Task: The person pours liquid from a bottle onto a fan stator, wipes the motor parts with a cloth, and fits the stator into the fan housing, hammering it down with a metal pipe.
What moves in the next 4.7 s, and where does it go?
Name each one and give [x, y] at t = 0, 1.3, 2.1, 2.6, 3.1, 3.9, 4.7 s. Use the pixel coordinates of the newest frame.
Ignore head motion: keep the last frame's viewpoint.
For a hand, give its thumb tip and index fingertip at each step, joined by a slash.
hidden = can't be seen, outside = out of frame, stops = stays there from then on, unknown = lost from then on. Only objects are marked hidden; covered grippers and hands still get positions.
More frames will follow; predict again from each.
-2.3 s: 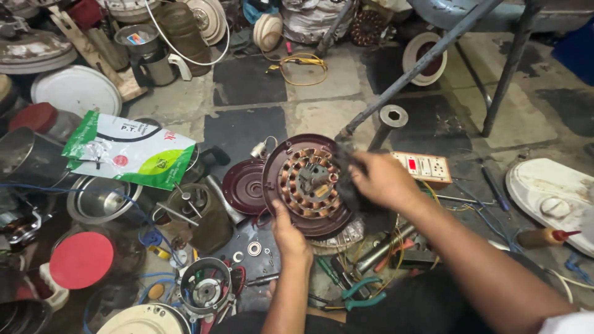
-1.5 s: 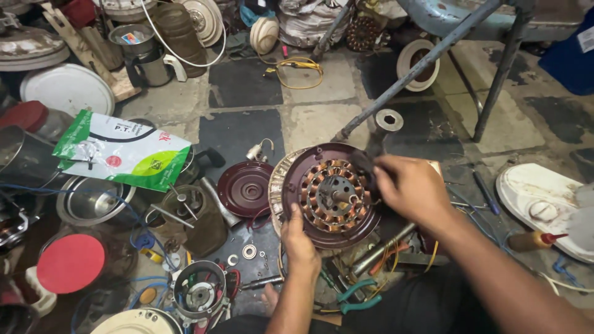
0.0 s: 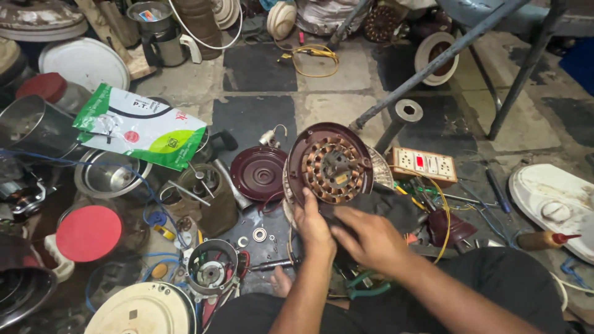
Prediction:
maroon fan housing with copper stator: [330, 169] [342, 169] [351, 184] [356, 189] [354, 183] [364, 245] [303, 184]
dark cloth: [357, 218] [378, 218] [394, 221] [396, 218] [385, 231] [448, 234] [393, 234]
left hand: [304, 191]/[308, 182] [305, 186]/[311, 169] [309, 182]/[322, 173] [317, 183]/[322, 172] [306, 187]/[317, 174] [300, 201]/[315, 192] [282, 152]/[280, 145]
right hand: [336, 235]/[334, 211] [355, 243]/[340, 213] [385, 256]/[366, 230] [392, 250]/[377, 232] [383, 243]/[374, 219] [446, 235]/[445, 235] [443, 182]/[448, 179]

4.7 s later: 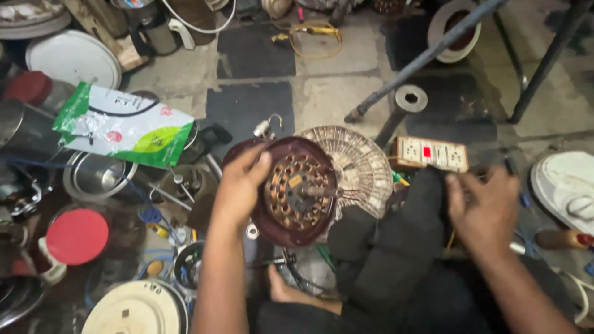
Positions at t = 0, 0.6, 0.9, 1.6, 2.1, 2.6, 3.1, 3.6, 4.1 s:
dark cloth: [394, 243] [361, 254] [363, 258] [362, 264] [365, 261] [359, 262] [365, 262] [353, 262] [355, 265]
left hand: [267, 157]/[268, 146] [283, 145]/[280, 135] [283, 147]/[279, 136] [263, 151]/[261, 140] [265, 155]/[260, 143] [272, 153]/[265, 140] [280, 150]/[275, 140] [276, 156]/[270, 147] [280, 155]/[274, 147]
right hand: [453, 186]/[459, 182] [345, 211]/[342, 193] [347, 218]/[336, 202] [370, 207]/[363, 190] [386, 212]/[382, 201] [345, 218]/[331, 192] [328, 234]/[324, 217] [345, 218]/[338, 201] [342, 227]/[329, 203]

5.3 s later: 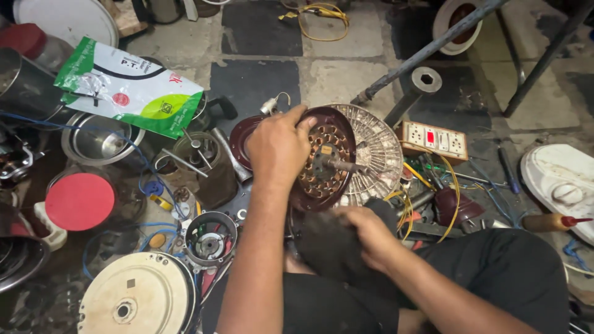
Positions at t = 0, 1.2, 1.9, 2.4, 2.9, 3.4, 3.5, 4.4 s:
maroon fan housing with copper stator: [321, 160] [321, 150] [319, 154] [343, 141] [342, 129] [349, 135] [348, 133] [338, 137]
dark cloth: [339, 246] [353, 248] [331, 236] [350, 226] [355, 228] [348, 241] [344, 238] [354, 233]
left hand: [314, 119]/[304, 106] [304, 109]/[294, 99] [305, 113]/[294, 104] [322, 110]/[312, 99] [314, 111]/[304, 100] [331, 128]/[317, 111] [331, 129]/[316, 112] [302, 130]/[296, 117]
right hand: [343, 219]/[327, 218] [375, 214]/[363, 215] [353, 215]/[344, 193] [367, 197]/[363, 174] [389, 196]/[380, 192] [346, 206]/[347, 182] [343, 205]/[345, 180] [371, 194]/[377, 180]

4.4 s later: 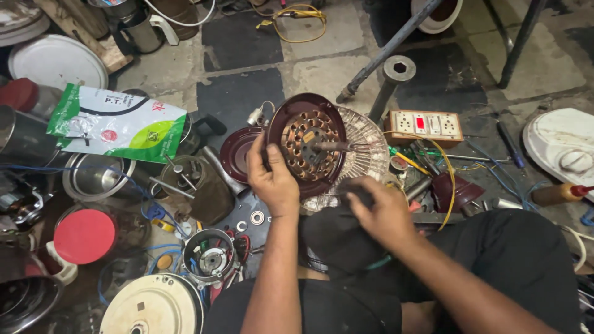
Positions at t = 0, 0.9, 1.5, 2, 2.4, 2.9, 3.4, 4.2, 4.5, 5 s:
maroon fan housing with copper stator: [307, 146] [305, 144] [310, 135] [350, 160] [305, 143] [310, 149] [311, 146] [328, 161] [314, 152] [318, 151]
dark cloth: [339, 237] [334, 243] [345, 221] [374, 219] [379, 219] [373, 235] [344, 239] [369, 227] [377, 218] [364, 240]
left hand: [271, 145]/[264, 133] [262, 150]/[259, 137] [256, 150]/[254, 134] [297, 170]/[305, 148] [259, 147]/[268, 146] [268, 148]/[275, 156] [271, 150]/[276, 156] [289, 138]/[289, 136] [276, 134]/[284, 140] [284, 135]/[281, 134]
right hand: [350, 197]/[355, 182] [347, 218]/[344, 218] [350, 156]/[346, 148] [384, 164]/[381, 144] [392, 178]/[398, 166] [353, 196]/[344, 168] [337, 211]/[325, 207] [376, 159]/[379, 149] [385, 173]/[395, 163] [350, 197]/[346, 176]

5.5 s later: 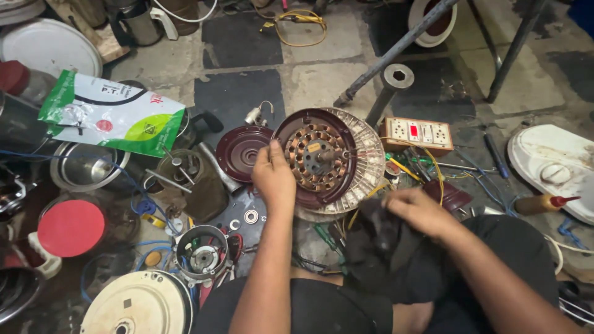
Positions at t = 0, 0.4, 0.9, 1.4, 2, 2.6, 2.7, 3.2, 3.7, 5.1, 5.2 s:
maroon fan housing with copper stator: [314, 156] [317, 155] [328, 139] [310, 156] [316, 159] [315, 161] [316, 161] [318, 163] [304, 162] [299, 147] [301, 144]
dark cloth: [390, 246] [374, 247] [371, 230] [376, 224] [369, 250] [368, 237] [367, 250] [372, 258] [370, 253] [348, 227] [347, 225]
left hand: [274, 143]/[279, 147] [278, 140]/[279, 141] [271, 146]/[285, 139] [275, 139]/[278, 144] [286, 145]/[281, 149] [284, 144]/[283, 150] [285, 144]/[283, 150] [288, 145]/[284, 151] [266, 146]/[270, 155] [250, 131]/[253, 127] [253, 133]/[256, 127]
right hand: [388, 204]/[383, 205] [351, 199]/[347, 181] [383, 153]/[371, 155] [391, 171]/[398, 161] [342, 206]/[337, 185] [362, 198]/[364, 179] [347, 220]/[344, 188] [347, 220]/[340, 193] [373, 231]/[353, 214] [352, 205]/[342, 186] [342, 217]/[331, 192]

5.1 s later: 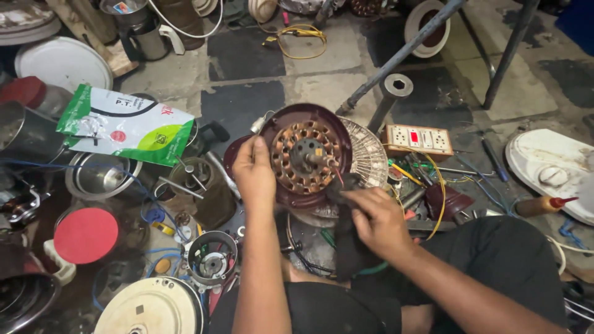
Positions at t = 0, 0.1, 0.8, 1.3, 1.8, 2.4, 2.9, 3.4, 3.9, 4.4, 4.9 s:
maroon fan housing with copper stator: [305, 156] [306, 153] [335, 155] [336, 153] [331, 150] [319, 142] [338, 159] [309, 148] [328, 162] stops
dark cloth: [353, 232] [351, 230] [379, 239] [377, 234] [338, 242] [387, 204] [371, 221] [412, 197] [404, 224] [430, 199] [385, 227]
left hand: [259, 141]/[261, 137] [262, 142]/[265, 137] [286, 157]/[291, 149] [287, 156]/[288, 151] [284, 158]/[289, 155] [264, 155]/[277, 145] [281, 160]/[286, 151] [260, 161]/[265, 153] [288, 156]/[288, 148] [371, 210]/[374, 202] [371, 229]/[349, 216]
right hand: [356, 211]/[346, 193] [346, 223]/[336, 198] [376, 212]/[362, 189] [370, 204]/[359, 193] [341, 219]/[326, 194] [419, 165]/[421, 152] [395, 131]/[371, 131] [461, 176]/[464, 151] [422, 215]/[430, 187] [468, 189]/[441, 186] [403, 255]/[408, 238]

